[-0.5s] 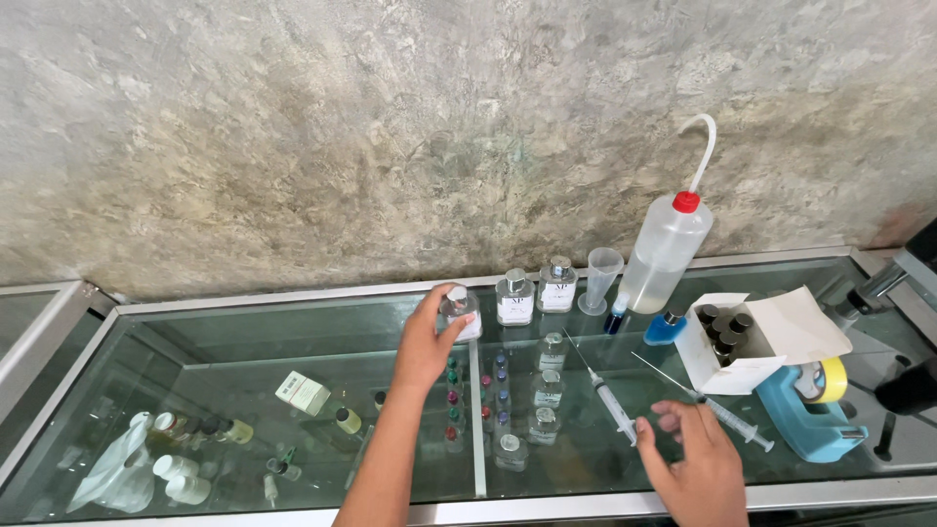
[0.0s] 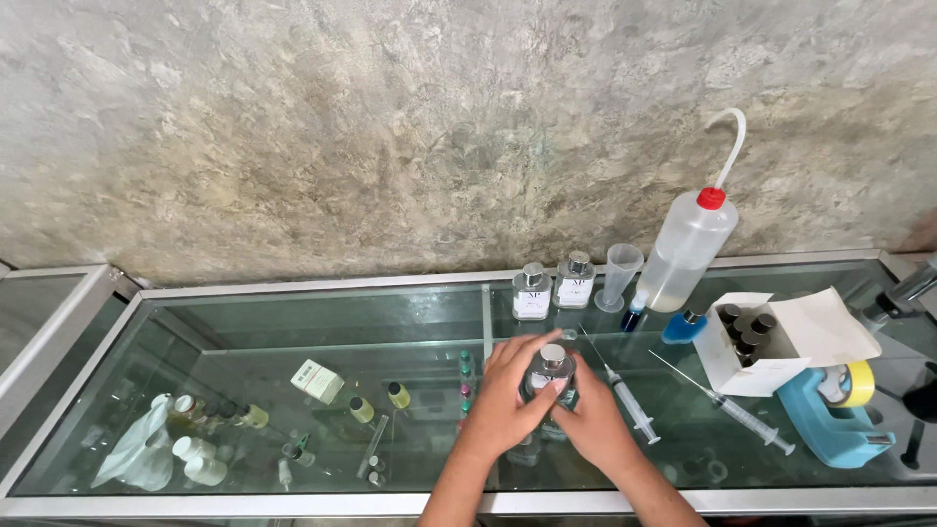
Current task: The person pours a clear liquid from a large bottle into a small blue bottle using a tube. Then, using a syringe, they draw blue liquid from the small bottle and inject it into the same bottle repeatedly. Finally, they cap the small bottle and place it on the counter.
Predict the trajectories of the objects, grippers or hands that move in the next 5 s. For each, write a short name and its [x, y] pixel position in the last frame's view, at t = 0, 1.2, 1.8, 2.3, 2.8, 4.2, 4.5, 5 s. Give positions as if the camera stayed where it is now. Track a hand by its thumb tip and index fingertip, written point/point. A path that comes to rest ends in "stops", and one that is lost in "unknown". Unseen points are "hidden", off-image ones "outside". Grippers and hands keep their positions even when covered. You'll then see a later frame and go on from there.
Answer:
clear glass perfume bottle with white label: [549, 381] [561, 374] [563, 379] [551, 372] [549, 374] [553, 369] [568, 363] [572, 364]
silver spray cap with dip tube: [552, 356] [559, 349] [547, 350] [472, 329] [453, 330] [485, 342] stops
clear plastic syringe with needle: [630, 403] [630, 403] [630, 403] [630, 403] [630, 403] [670, 283] [645, 264] [645, 266]
left hand: [562, 381]/[563, 335] [568, 361]/[584, 330] [582, 350]/[549, 342] [453, 310]/[480, 321] [460, 336]/[462, 325] [581, 385]/[558, 360] [591, 381]/[568, 357] [594, 383]/[565, 360]
right hand: [550, 397]/[545, 352] [553, 388]/[545, 366] [549, 392]/[550, 368] [539, 391]/[545, 362] [609, 412]/[615, 377] [707, 240]/[691, 269] [683, 241]/[656, 252] [684, 243]/[659, 253]

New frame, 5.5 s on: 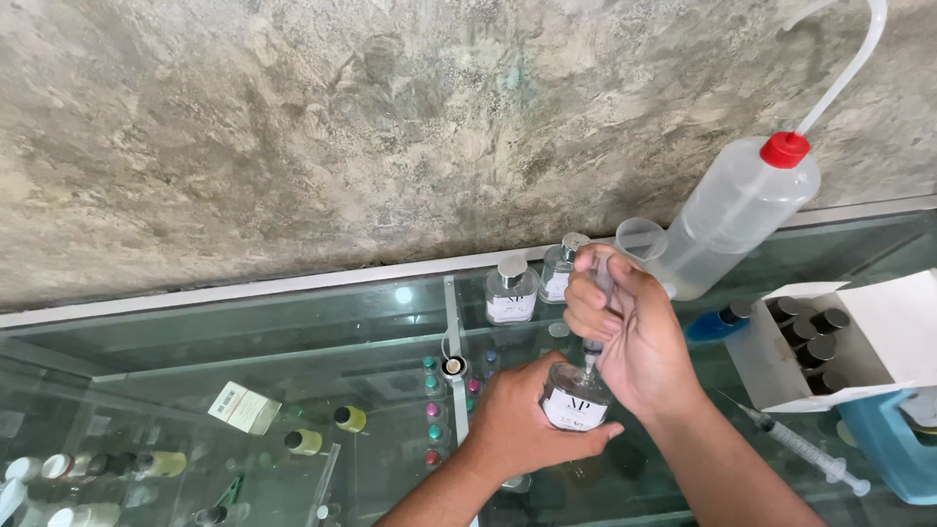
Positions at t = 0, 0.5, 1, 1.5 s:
right hand: [607, 261]/[582, 272] [626, 258]/[584, 268] [603, 254]/[583, 270] [612, 248]/[582, 259]

